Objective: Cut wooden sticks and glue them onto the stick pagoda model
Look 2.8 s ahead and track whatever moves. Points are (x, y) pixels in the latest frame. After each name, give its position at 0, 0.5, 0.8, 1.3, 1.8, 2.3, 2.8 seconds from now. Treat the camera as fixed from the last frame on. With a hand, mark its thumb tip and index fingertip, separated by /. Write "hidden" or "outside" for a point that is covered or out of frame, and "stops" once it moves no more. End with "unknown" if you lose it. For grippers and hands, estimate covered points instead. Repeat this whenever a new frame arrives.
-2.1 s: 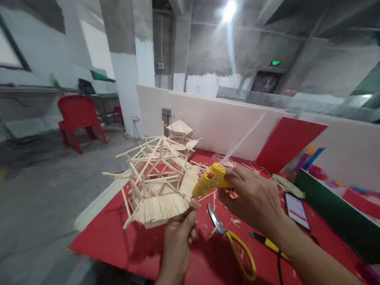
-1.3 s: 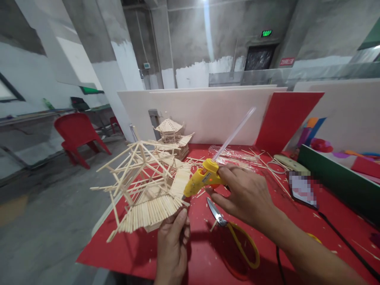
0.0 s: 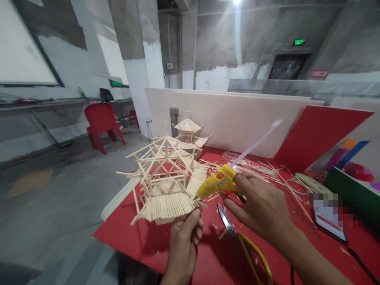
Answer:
yellow hot glue gun: (221, 180) (248, 187) (244, 198) (254, 203) (279, 203) (279, 201) (261, 195)
large stick pagoda model with open roof frame: (166, 180) (166, 182) (167, 184) (169, 182) (179, 187) stops
left hand: (199, 210)/(201, 212) (171, 229)/(170, 237) (154, 222)/(149, 215) (165, 218)/(162, 209) (184, 235)/(183, 219) (180, 233)/(182, 222) (180, 228)/(180, 221)
right hand: (226, 191)/(233, 182) (244, 203)/(258, 209) (243, 218)/(250, 220) (251, 226)/(254, 220) (273, 222)/(274, 221) (276, 219)/(274, 215) (258, 209)/(259, 212)

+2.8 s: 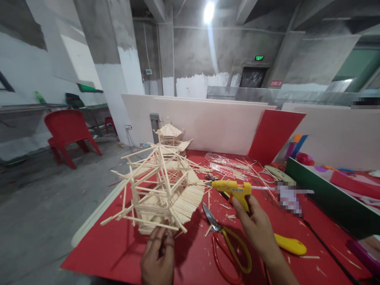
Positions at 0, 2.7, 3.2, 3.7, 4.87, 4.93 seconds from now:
yellow hot glue gun: (236, 189) (232, 184) (234, 184) (236, 184) (244, 184) (244, 184)
right hand: (234, 202)/(236, 205) (234, 192)/(233, 197) (235, 192)/(232, 195) (237, 194)/(238, 202) (252, 191)/(249, 190) (252, 191)/(249, 190)

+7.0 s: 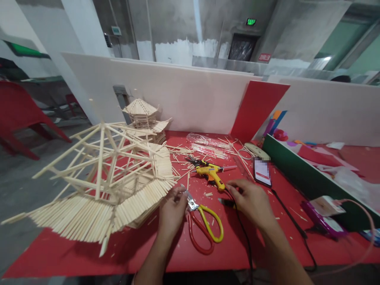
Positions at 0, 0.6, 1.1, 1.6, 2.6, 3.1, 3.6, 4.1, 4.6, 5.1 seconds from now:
short wooden stick: (183, 191) (187, 194) (176, 184) (173, 181) (170, 185) (172, 186) stops
left hand: (188, 193)/(186, 192) (185, 188)/(183, 191) (178, 189)/(178, 194) (173, 183)/(176, 191) (168, 186)/(172, 194) (168, 186)/(171, 195) (169, 186)/(171, 194) (170, 189)/(171, 194) stops
right hand: (229, 187)/(226, 187) (191, 197)/(187, 198) (183, 186)/(179, 187) (181, 184)/(178, 184) (177, 189)/(176, 193) (178, 192)/(176, 194) stops

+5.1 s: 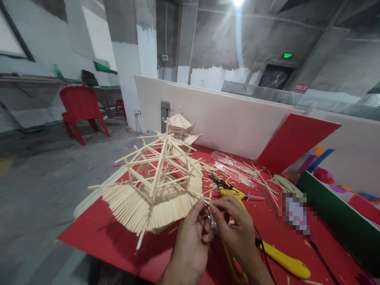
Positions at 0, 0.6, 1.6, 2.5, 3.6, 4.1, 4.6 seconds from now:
yellow utility knife: (281, 259) (281, 259) (281, 259) (281, 259) (281, 259) (284, 249) (312, 249)
short wooden stick: (207, 200) (207, 201) (222, 222) (210, 226) (208, 221) (223, 218) (227, 223)
left hand: (200, 201)/(204, 207) (201, 200)/(204, 207) (223, 222)/(219, 230) (215, 230)/(211, 232) (214, 226)/(210, 228) (229, 225)/(224, 226) (233, 229)/(230, 236)
right hand: (214, 207)/(210, 207) (213, 207)/(210, 207) (226, 230)/(223, 227) (233, 256)/(226, 228) (225, 252)/(228, 228) (267, 239)/(260, 235) (311, 257)/(310, 251)

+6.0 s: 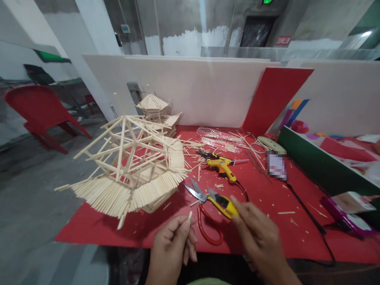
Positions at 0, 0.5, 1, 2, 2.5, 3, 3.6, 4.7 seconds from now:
yellow utility knife: (229, 208) (217, 224) (261, 198) (267, 209) stops
short wooden stick: (190, 216) (192, 219) (190, 207) (185, 176) stops
left hand: (193, 220)/(195, 231) (195, 222)/(197, 236) (194, 208)/(193, 209) (185, 180)/(186, 185) (182, 172)/(183, 178) (182, 172)/(181, 180) (182, 171)/(182, 178) (180, 172)/(184, 178)
right hand: (242, 216)/(236, 197) (223, 228)/(215, 211) (262, 201)/(262, 195) (196, 182)/(189, 178) (196, 177)/(189, 173) (192, 179)/(188, 175) (192, 178)/(189, 174) (190, 176)/(189, 180)

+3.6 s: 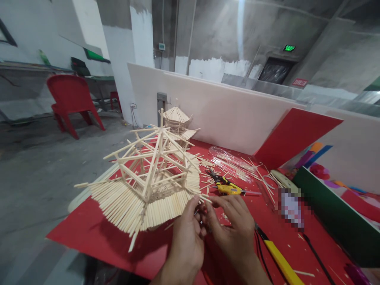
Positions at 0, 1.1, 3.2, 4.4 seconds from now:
scissors with red and yellow handles: (211, 227) (211, 227) (211, 227) (230, 246)
short wooden stick: (204, 199) (204, 198) (218, 214) (225, 223)
left hand: (201, 194)/(198, 201) (199, 195)/(200, 202) (221, 219)/(215, 219) (225, 227)/(220, 232)

